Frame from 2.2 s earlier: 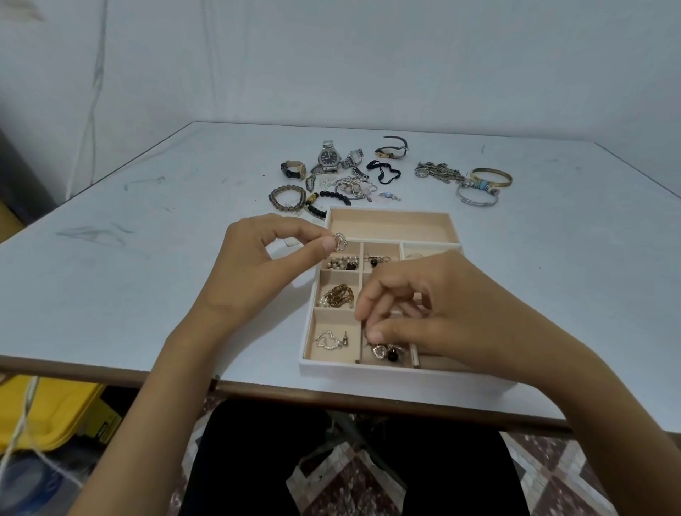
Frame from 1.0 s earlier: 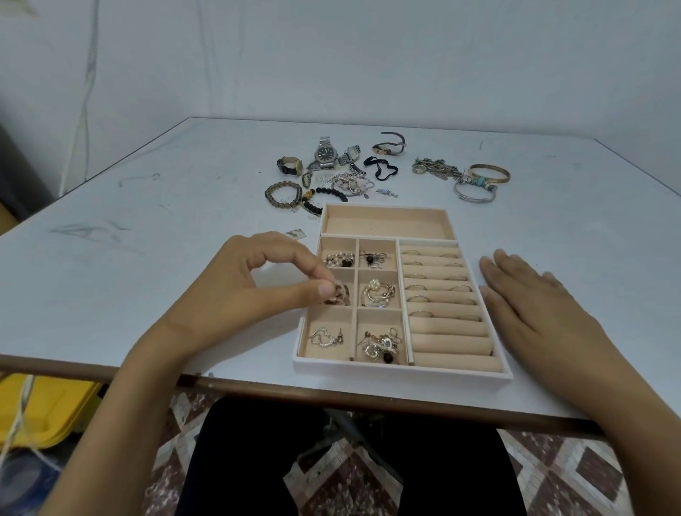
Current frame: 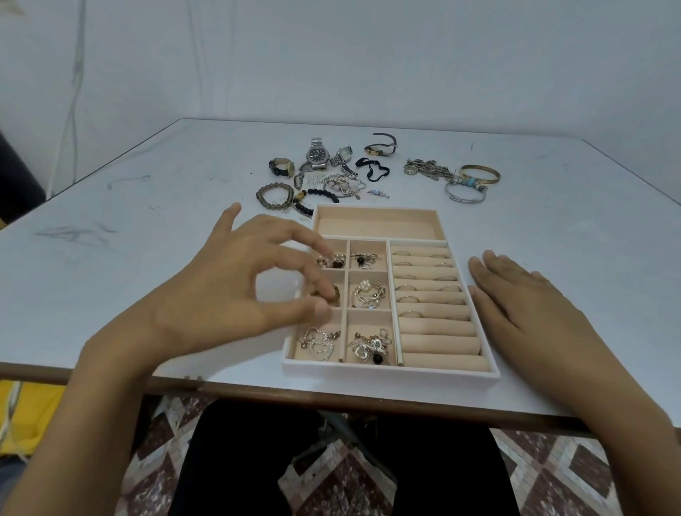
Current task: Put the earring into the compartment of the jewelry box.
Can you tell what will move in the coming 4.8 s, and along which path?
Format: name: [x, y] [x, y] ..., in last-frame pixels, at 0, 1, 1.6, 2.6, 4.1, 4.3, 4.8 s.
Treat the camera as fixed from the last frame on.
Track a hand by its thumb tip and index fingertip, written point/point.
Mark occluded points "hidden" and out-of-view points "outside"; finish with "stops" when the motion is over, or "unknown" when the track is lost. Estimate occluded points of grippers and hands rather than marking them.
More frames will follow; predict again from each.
thin silver bracelet with blue charm: [379, 194] [377, 189] [395, 162] [393, 163] [379, 117] [359, 134] [303, 266]
pearl bracelet with black charm: [339, 185] hidden [351, 180] [349, 180] [330, 118] [335, 126] [323, 126]
left hand: [337, 307]/[338, 295] [360, 171]/[366, 176] [339, 173]/[351, 169] [348, 156]/[343, 167] [316, 94]/[324, 100] [321, 102]/[327, 107] [308, 103]/[315, 110]
right hand: [472, 282]/[467, 247] [383, 181]/[379, 181] [399, 143]/[399, 144] [395, 137]/[393, 138] [383, 100]/[375, 102] [368, 120]/[354, 123] [315, 273]/[305, 273]

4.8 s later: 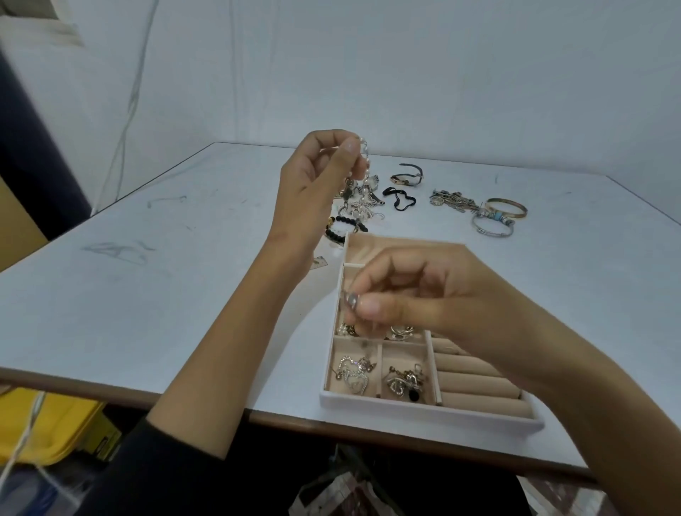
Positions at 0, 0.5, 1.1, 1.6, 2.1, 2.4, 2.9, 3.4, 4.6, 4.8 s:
thin silver bracelet with blue charm: [352, 302] [355, 354] [355, 360] [350, 373] stops
pearl bracelet with black charm: [364, 163] [365, 165] [367, 166] [369, 167] [372, 168] [373, 179] [375, 226] [372, 269] [307, 332] [315, 343]
left hand: [354, 143]/[360, 150] [355, 143]/[359, 150] [357, 148]/[360, 154] [359, 149]/[363, 156] [362, 151]/[364, 155] [364, 151]/[371, 157] [370, 187]/[378, 197] [362, 227]/[380, 237] [355, 369]/[352, 361] [368, 391]/[365, 379]
right hand: [361, 309]/[350, 307] [361, 340]/[357, 345] [354, 349]/[350, 354] [344, 357]/[344, 359] [493, 271]/[472, 262] [495, 309]/[476, 272] stops

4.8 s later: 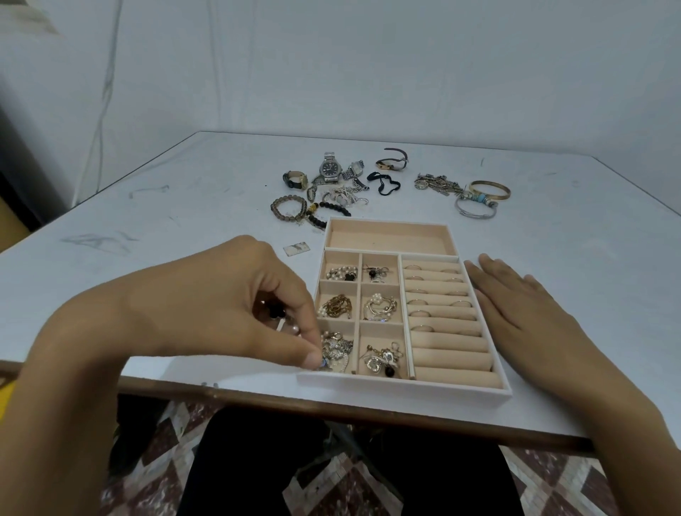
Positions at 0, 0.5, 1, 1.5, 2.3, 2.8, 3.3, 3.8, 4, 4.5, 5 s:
pearl bracelet with black charm: [291, 325] [328, 346] [329, 354] [329, 353] [333, 353] [328, 359] stops
silver chain bracelet with black bar: [358, 185] [358, 185] [358, 185] [358, 185] [358, 185] [358, 185] [358, 185] [368, 186] [366, 181] [360, 168] [363, 128]
left hand: [334, 365]/[335, 355] [333, 353]/[361, 369] [343, 345]/[359, 348] [343, 339]/[351, 330] [349, 370]/[349, 361] [377, 289]/[377, 289] [341, 178]/[351, 176] [359, 181]/[358, 183] [361, 179]/[355, 184] [360, 141]/[354, 155] [362, 84]/[367, 101]

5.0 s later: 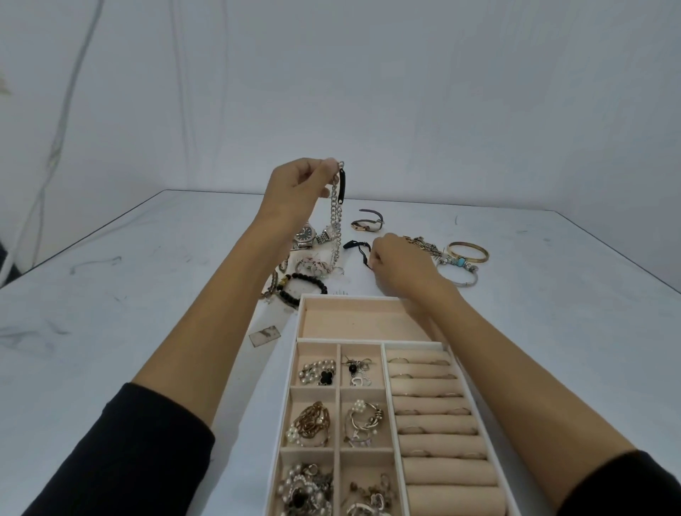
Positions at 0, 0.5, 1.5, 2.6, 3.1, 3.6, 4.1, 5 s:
silver chain bracelet with black bar: [337, 207] [344, 192] [302, 199] [303, 210] [302, 210] [301, 212] [304, 214] [311, 253]
black cord bracelet: [360, 251] [377, 252] [365, 346] [369, 368] [360, 354] [360, 359] [357, 367] [362, 364]
left hand: [335, 157]/[340, 174] [339, 141]/[352, 157] [302, 141]/[317, 154] [304, 145]/[318, 158] [304, 147]/[318, 159] [303, 147]/[317, 159] [305, 148]/[320, 161] [313, 184]/[326, 198]
right hand: [386, 258]/[379, 264] [387, 213]/[383, 218] [346, 312]/[346, 320] [342, 355]/[339, 352] [366, 369]/[359, 350] [352, 361]/[345, 341] [347, 361]/[337, 355] [466, 324]/[449, 302]

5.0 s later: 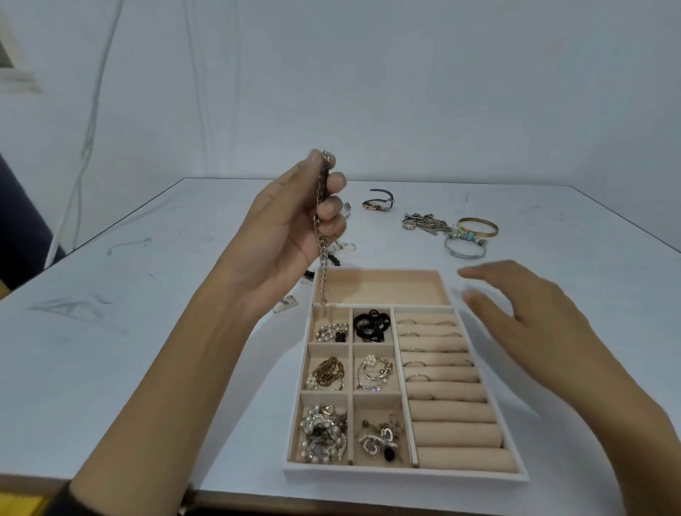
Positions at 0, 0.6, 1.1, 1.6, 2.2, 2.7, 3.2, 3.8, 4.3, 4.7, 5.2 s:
silver chain bracelet with black bar: [321, 218] [340, 272] [332, 310] [338, 331] [332, 331] stops
clear dangling earring: hidden hidden hidden hidden hidden hidden [335, 240] [334, 239] [334, 238] [343, 217] [345, 205]
left hand: [322, 156]/[333, 168] [354, 232]/[365, 239] [346, 289]/[355, 282] [344, 325]/[348, 317] [340, 262]/[339, 264] [334, 238]/[336, 237] [313, 224]/[313, 225] [333, 226]/[335, 232] [332, 226]/[333, 229] [343, 199]/[340, 205] [345, 183]/[340, 186]
right hand: [468, 288]/[453, 269] [490, 348]/[481, 299] [490, 355]/[481, 299] [489, 355]/[482, 299] [489, 354]/[479, 299] [534, 372]/[479, 303] unknown

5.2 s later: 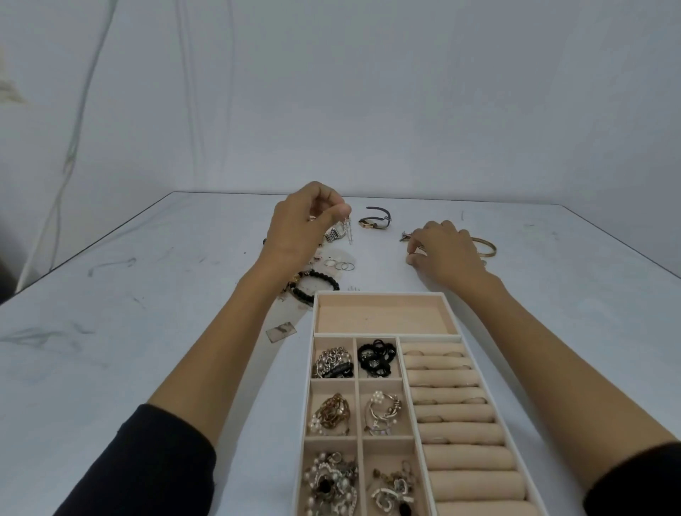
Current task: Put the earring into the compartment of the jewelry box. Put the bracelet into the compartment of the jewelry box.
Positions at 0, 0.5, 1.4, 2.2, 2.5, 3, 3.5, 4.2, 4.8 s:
clear dangling earring: [348, 229] [350, 241] [343, 312] [331, 409] [335, 415] [330, 420] stops
round silver earring: [411, 255] [401, 264] [377, 416] stops
left hand: [348, 205]/[343, 208] [355, 217]/[348, 217] [345, 297]/[345, 288] [338, 409]/[343, 395] [342, 426]/[348, 409] [352, 402]/[362, 374] [325, 270]/[328, 270] [346, 257]/[351, 255] [347, 260]/[345, 256]
right hand: [410, 252]/[412, 248] [399, 268]/[392, 255] [373, 420]/[365, 405] [512, 411]/[478, 359] [520, 419]/[479, 359] [518, 397]/[479, 347] [522, 411]/[478, 345] [418, 278]/[411, 281] [354, 271]/[348, 265]

